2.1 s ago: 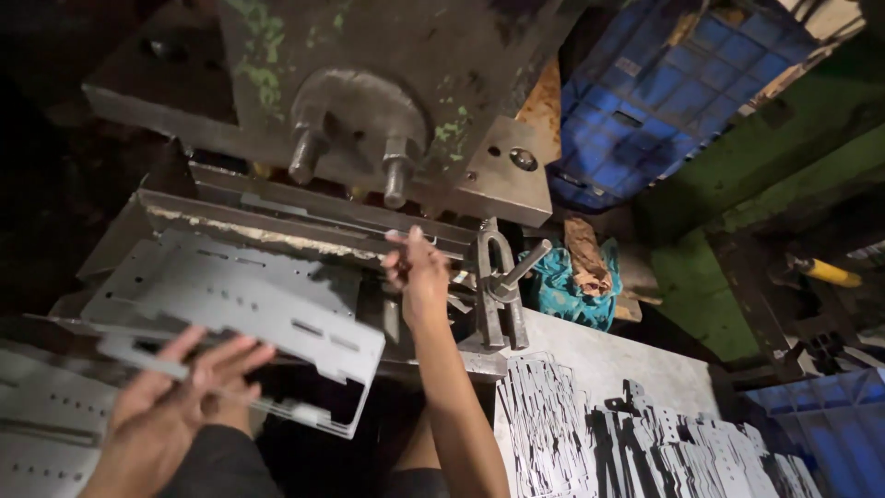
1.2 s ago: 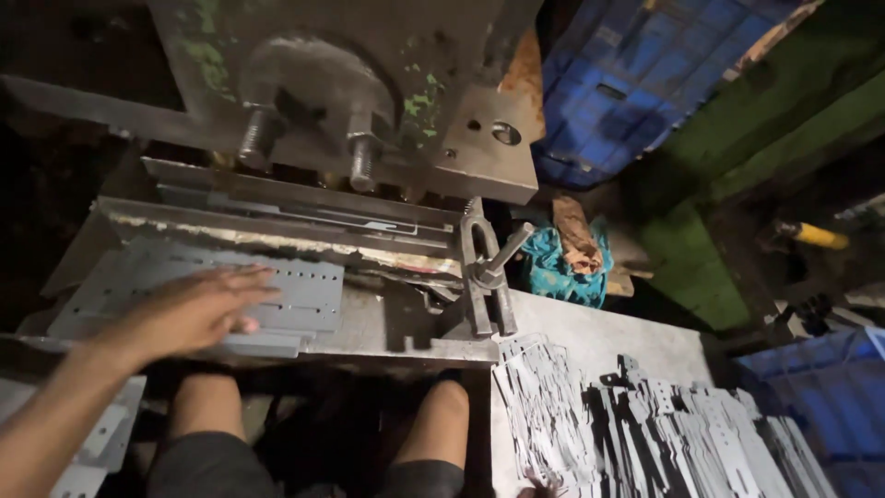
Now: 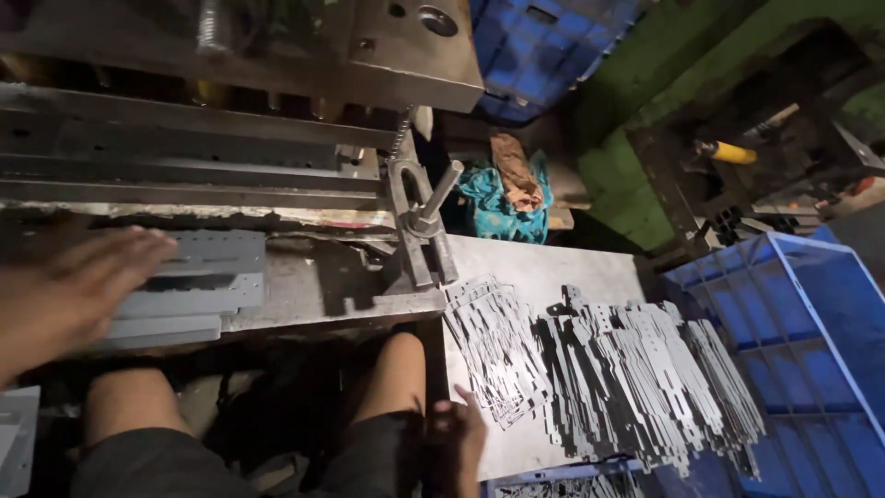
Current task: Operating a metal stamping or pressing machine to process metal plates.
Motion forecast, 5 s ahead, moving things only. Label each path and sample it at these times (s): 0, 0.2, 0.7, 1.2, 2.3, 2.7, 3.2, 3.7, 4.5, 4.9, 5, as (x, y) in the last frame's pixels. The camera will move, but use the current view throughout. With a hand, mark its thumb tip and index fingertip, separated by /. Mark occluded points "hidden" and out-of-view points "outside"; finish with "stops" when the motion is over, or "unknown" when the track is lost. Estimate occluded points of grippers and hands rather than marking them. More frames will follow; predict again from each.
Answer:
grey perforated metal plate: (152, 266) (137, 257) (5, 254) (196, 143) (205, 140) (244, 157) (301, 356) (236, 327) (70, 249) (224, 153) (224, 153)
grey perforated metal plate: hidden hidden (348, 350) (370, 391) (286, 360) (46, 267) (198, 139) (198, 139) (207, 132) (239, 380) (264, 386)
left hand: (102, 293)/(158, 249) (108, 306)/(147, 260) (3, 302)/(14, 300) (197, 141)/(234, 161) (261, 369)/(293, 361) (68, 311)/(92, 298) (233, 175)/(263, 200) (178, 341)/(217, 300) (55, 303)/(38, 258) (208, 156)/(232, 167) (212, 156)/(241, 174)
right hand: (472, 396)/(454, 387) (374, 384)/(366, 375) (397, 346)/(397, 325) (414, 380)/(412, 356) (336, 342)/(324, 320) (316, 179)/(289, 192) (390, 367)/(366, 368) (325, 218)/(305, 224) (332, 179)/(310, 195) (388, 355)/(369, 373) (402, 369)/(383, 387)

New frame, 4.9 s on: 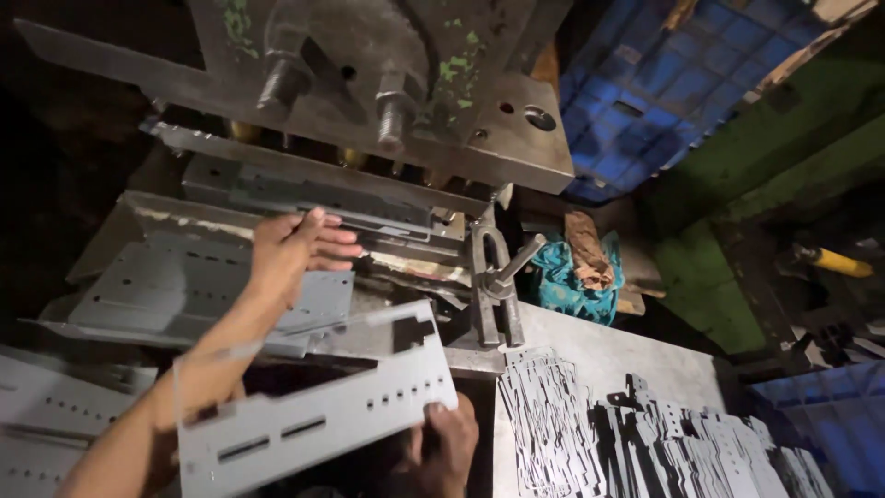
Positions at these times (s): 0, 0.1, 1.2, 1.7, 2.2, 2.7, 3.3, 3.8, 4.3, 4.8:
grey perforated metal plate: (332, 205) (332, 205) (332, 205) (475, 402) (539, 414) hidden hidden hidden hidden hidden
grey perforated metal plate: (318, 408) (334, 418) (205, 291) (329, 204) (329, 204) (330, 223) (548, 417) hidden hidden hidden
grey perforated metal plate: hidden hidden hidden (202, 290) (205, 306) (205, 274) (331, 202) stops
left hand: (317, 210)/(332, 219) (320, 210)/(337, 225) (162, 326)/(173, 287) (307, 200)/(325, 224) (194, 360)/(243, 309) (193, 314)/(209, 308) (297, 297)/(300, 254) (225, 321)/(254, 275) (197, 275)/(268, 250) (228, 306)/(254, 287)
right hand: (443, 405)/(423, 421) (453, 422)/(432, 437) (403, 237)/(384, 244) (546, 463)/(543, 463) unknown

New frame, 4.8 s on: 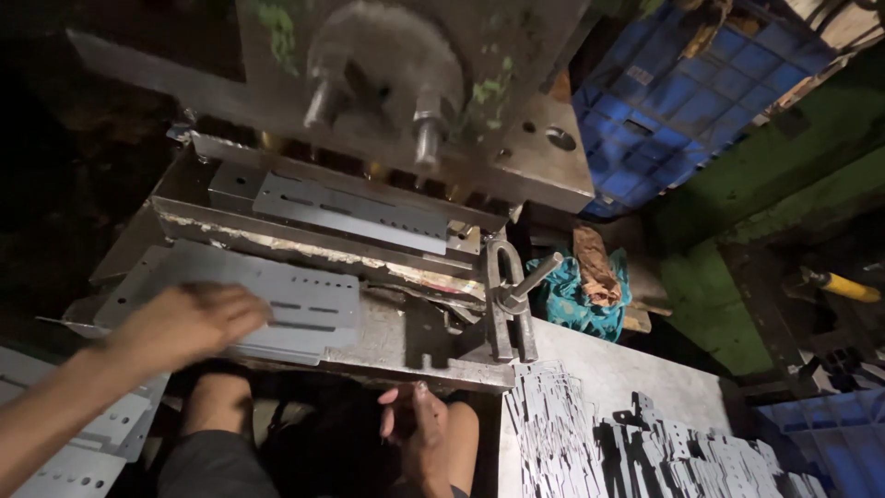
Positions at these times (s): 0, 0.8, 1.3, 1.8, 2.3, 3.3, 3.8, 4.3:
grey perforated metal plate: (351, 214) (371, 264) (377, 416) (344, 380) (207, 310) (365, 215) stops
grey perforated metal plate: (235, 293) (253, 240) (353, 216) (353, 216) (353, 216) (372, 428) (387, 434) (431, 432)
left hand: (249, 312)/(274, 294) (270, 281)/(275, 282) (393, 313)/(415, 336) (284, 379)/(314, 351) (137, 351)/(166, 326) (323, 207)/(345, 228) (327, 209)/(346, 232) (399, 402)/(424, 412)
right hand: (425, 383)/(386, 398) (432, 303)/(416, 323) (474, 425)/(452, 401) (441, 344)/(424, 348) (387, 237)/(377, 239) (436, 450)/(426, 440) (442, 467)/(436, 456) (471, 431)/(445, 427)

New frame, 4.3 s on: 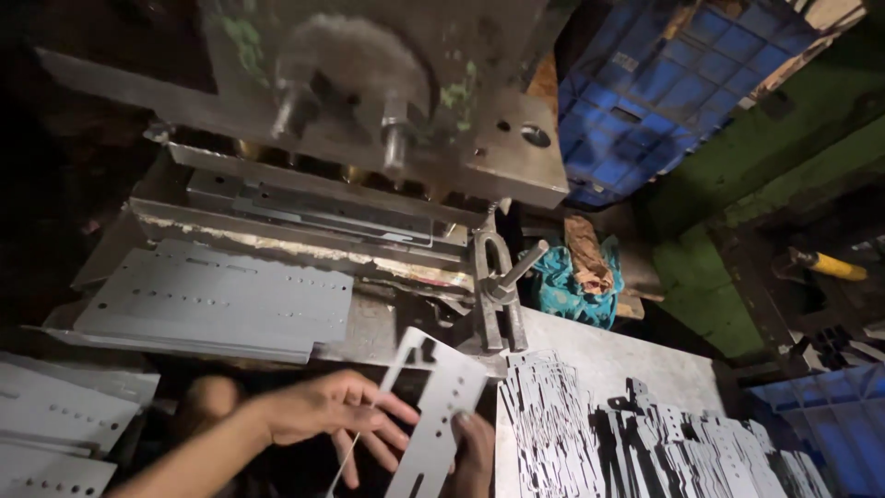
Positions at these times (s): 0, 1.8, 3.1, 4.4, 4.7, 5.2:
grey perforated metal plate: (415, 429) (341, 223) hidden hidden hidden hidden
grey perforated metal plate: (214, 297) (110, 289) (329, 216) (363, 431) (342, 423) (334, 395)
grey perforated metal plate: hidden (250, 299) (193, 339) (322, 208) stops
grey perforated metal plate: hidden hidden hidden (204, 299) (220, 286) (195, 290)
left hand: (379, 402)/(408, 409) (90, 380)/(103, 368) (177, 378)/(228, 338) (220, 326)/(216, 308) (239, 266)/(226, 265) (283, 368)/(319, 356)
right hand: (459, 425)/(433, 423) (396, 334)/(385, 323) (480, 488)/(474, 479) (443, 444)/(438, 419) (424, 429)/(405, 430) (387, 332)/(382, 345)

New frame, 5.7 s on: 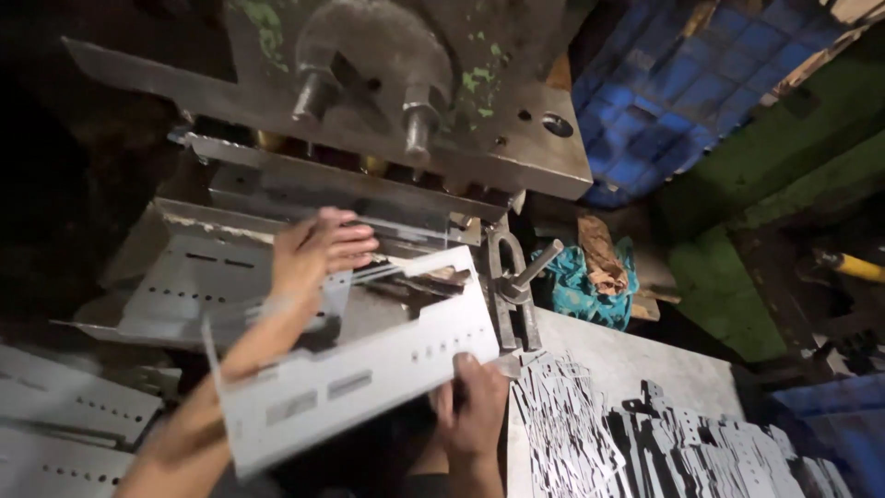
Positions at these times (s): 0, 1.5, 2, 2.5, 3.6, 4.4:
grey perforated metal plate: (353, 221) (355, 286) (475, 364) (561, 420) hidden hidden
grey perforated metal plate: (357, 362) (288, 237) (352, 202) (352, 202) hidden hidden
grey perforated metal plate: (214, 284) (214, 284) (214, 284) (236, 272) (292, 264) (349, 191)
grey perforated metal plate: hidden hidden hidden hidden (183, 280) (244, 276)
left hand: (313, 203)/(338, 208) (246, 260)/(265, 237) (340, 231)/(348, 235) (228, 336)/(255, 291) (258, 282)/(267, 286) (290, 340)/(290, 262)
right hand: (460, 361)/(445, 374) (425, 312)/(422, 314) unknown

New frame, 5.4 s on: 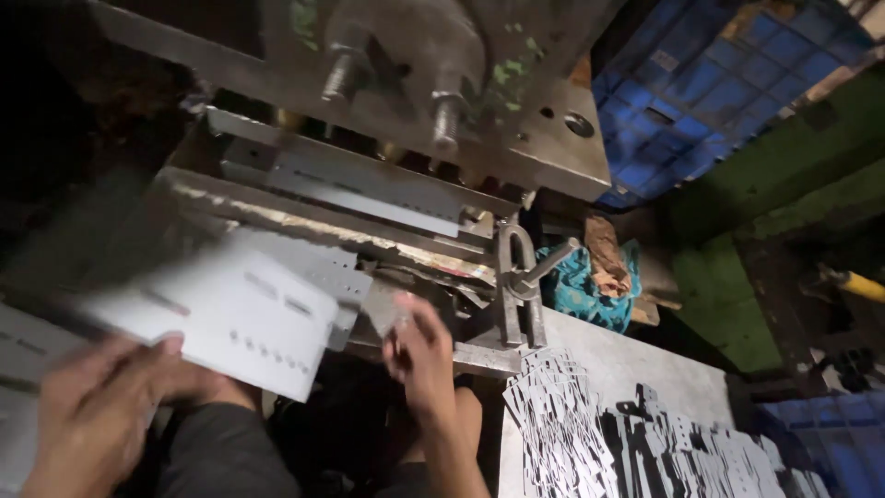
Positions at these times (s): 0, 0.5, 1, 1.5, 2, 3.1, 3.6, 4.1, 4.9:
grey perforated metal plate: (366, 191) (343, 366) (407, 417) (262, 320) (365, 210) (365, 210) (430, 410) (565, 450) hidden
grey perforated metal plate: (194, 297) (348, 218) (367, 209) (367, 209) (354, 417) (250, 313) (375, 209) (375, 209) (429, 434)
grey perforated metal plate: hidden hidden (269, 267) (269, 267) (269, 267) (269, 267) (269, 267) (266, 292) (366, 195)
left hand: (166, 350)/(174, 367) (332, 233)/(345, 237) (391, 362)/(416, 376) (233, 351)/(222, 316) (352, 212)/(365, 229) (206, 342)/(222, 299) (352, 200)/(361, 218) (238, 352)/(293, 298) (364, 206)/(372, 223)
right hand: (402, 318)/(392, 302) (450, 382)/(434, 372) (475, 394)/(444, 385) (432, 223)/(414, 237) (439, 421)/(428, 405) (421, 232)/(402, 229) (502, 459)/(493, 460) (461, 481)/(476, 461) (505, 458)/(491, 459)

